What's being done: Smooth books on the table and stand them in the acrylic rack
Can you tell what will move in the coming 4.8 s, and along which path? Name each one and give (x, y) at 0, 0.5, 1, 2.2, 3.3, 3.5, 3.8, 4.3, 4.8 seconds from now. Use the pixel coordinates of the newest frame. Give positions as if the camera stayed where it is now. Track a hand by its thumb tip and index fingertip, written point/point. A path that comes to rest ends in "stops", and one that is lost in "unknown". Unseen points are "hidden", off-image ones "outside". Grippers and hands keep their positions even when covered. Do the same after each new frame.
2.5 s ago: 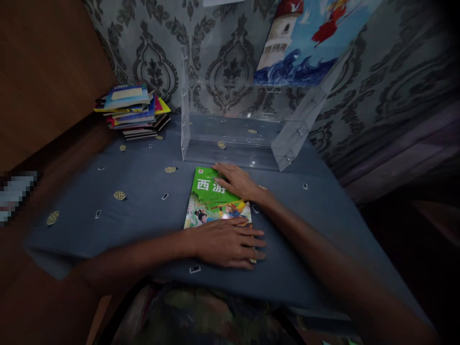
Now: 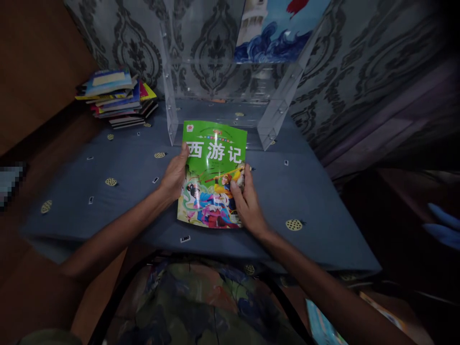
green Journey to the West book: (212, 175) (213, 153) (208, 176) (199, 190) stops
left hand: (188, 139)/(202, 144) (173, 122)/(183, 124) (186, 144)/(186, 144) (199, 163)/(202, 159) (193, 158)/(199, 154) (192, 158)/(199, 154) (187, 156)/(196, 153) (192, 155)/(194, 156) (176, 158)/(178, 157)
right hand: (232, 184)/(248, 158) (233, 154)/(233, 136) (229, 159)/(223, 156) (228, 172)/(223, 163) (222, 169)/(218, 158) (221, 168)/(219, 157) (221, 167)/(218, 156) (222, 167)/(219, 156) (219, 179)/(217, 165)

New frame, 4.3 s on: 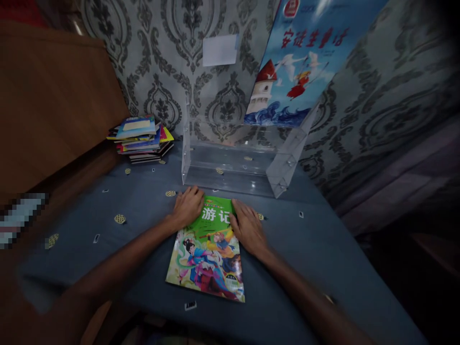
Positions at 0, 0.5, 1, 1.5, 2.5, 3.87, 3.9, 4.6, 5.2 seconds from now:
green Journey to the West book: (209, 244) (209, 244) (209, 244) (209, 244) (209, 244) (209, 244) (209, 244) (209, 244) (202, 230)
left hand: (202, 198)/(203, 198) (187, 204)/(188, 202) (190, 194)/(192, 195) (193, 203)/(197, 195) (230, 265)/(242, 260) (226, 282)/(231, 259) (226, 282)/(231, 259) (210, 255)/(213, 233) (184, 207)/(186, 210)
right hand: (231, 214)/(229, 201) (228, 227)/(226, 210) (223, 217)/(223, 202) (214, 205)/(211, 195) (227, 201)/(223, 190) (239, 288)/(222, 267) (239, 290)/(222, 269) (228, 262)/(219, 245) (214, 241)/(217, 218)

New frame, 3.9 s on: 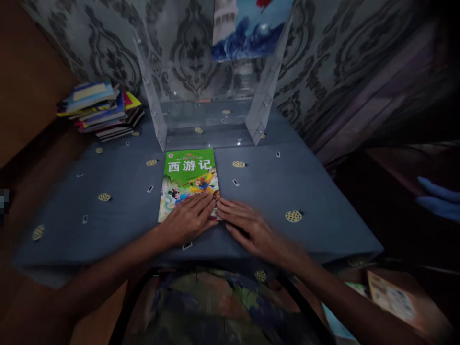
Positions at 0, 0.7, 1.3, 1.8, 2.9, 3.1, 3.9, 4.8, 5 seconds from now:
green Journey to the West book: (190, 183) (190, 183) (186, 183) (193, 178) (202, 183) stops
left hand: (215, 217)/(217, 200) (197, 201)/(197, 182) (164, 166)/(167, 169) (174, 155)/(187, 160) (183, 204)/(198, 195) (183, 203)/(198, 195) (183, 206)/(199, 193) (209, 161)/(214, 155) (214, 159)/(220, 154)
right hand: (225, 219)/(209, 207) (214, 202)/(204, 191) (200, 190)/(200, 170) (210, 177)/(214, 161) (234, 196)/(218, 191) (219, 189)/(199, 185) (218, 164)/(213, 152) (226, 149)/(220, 141) (226, 148)/(220, 141)

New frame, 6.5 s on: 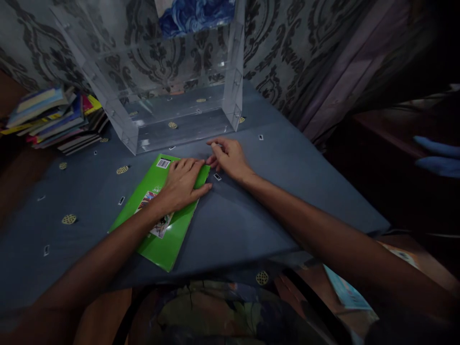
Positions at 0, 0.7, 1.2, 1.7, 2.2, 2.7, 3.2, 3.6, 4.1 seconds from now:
green Journey to the West book: (163, 206) (165, 206) (164, 208) (167, 193) (158, 196) (164, 189) stops
left hand: (211, 183)/(207, 163) (213, 176)/(205, 166) (213, 149)/(203, 165) (199, 148)/(198, 146) (177, 248)/(190, 208) (191, 234)/(197, 201) (191, 234)/(193, 203) (188, 235)/(192, 205) (186, 235)/(190, 206)
right hand: (209, 143)/(202, 144) (210, 137)/(203, 137) (210, 141)/(203, 145) (203, 143)/(198, 143) (197, 149)/(197, 147) (193, 161)/(188, 160) (195, 204)/(184, 205) (194, 237)/(182, 223) (192, 235)/(183, 227)

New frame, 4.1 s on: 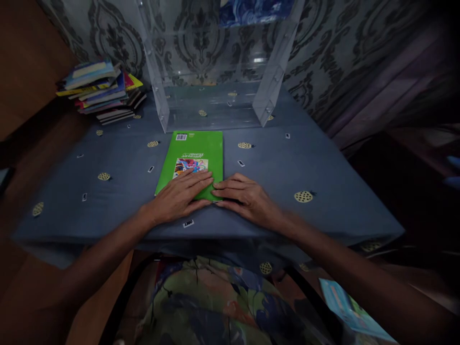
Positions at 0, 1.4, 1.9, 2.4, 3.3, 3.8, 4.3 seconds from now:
left hand: (211, 203)/(217, 181) (183, 147)/(183, 138) (179, 144)/(186, 135) (182, 145)/(186, 134) (161, 203)/(181, 191) (162, 197)/(176, 188) (163, 199)/(176, 190)
right hand: (218, 203)/(208, 197) (221, 186)/(213, 186) (184, 151)/(179, 141) (211, 141)/(207, 133) (210, 142)/(206, 133) (156, 208)/(160, 176) (209, 217)/(208, 183)

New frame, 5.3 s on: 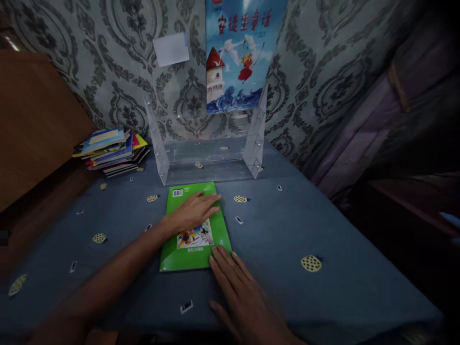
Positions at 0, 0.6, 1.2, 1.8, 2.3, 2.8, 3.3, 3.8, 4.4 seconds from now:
green Journey to the West book: (194, 224) (194, 224) (196, 224) (203, 265) (206, 313) (204, 315) (193, 242) (189, 193) (193, 189)
left hand: (218, 209)/(223, 199) (210, 191)/(216, 184) (183, 194)/(190, 187) (188, 226)/(194, 210) (188, 253)/(197, 232) (188, 254)/(195, 232) (136, 208)/(169, 219) (151, 176)/(174, 176) (155, 167)/(176, 165)
right hand: (219, 292)/(205, 258) (214, 266)/(203, 240) (204, 198)/(204, 185) (213, 229)/(208, 210) (272, 322)/(243, 296) (248, 344)/(227, 315) (232, 238)/(223, 233) (216, 164)/(211, 176) (217, 160)/(207, 168)

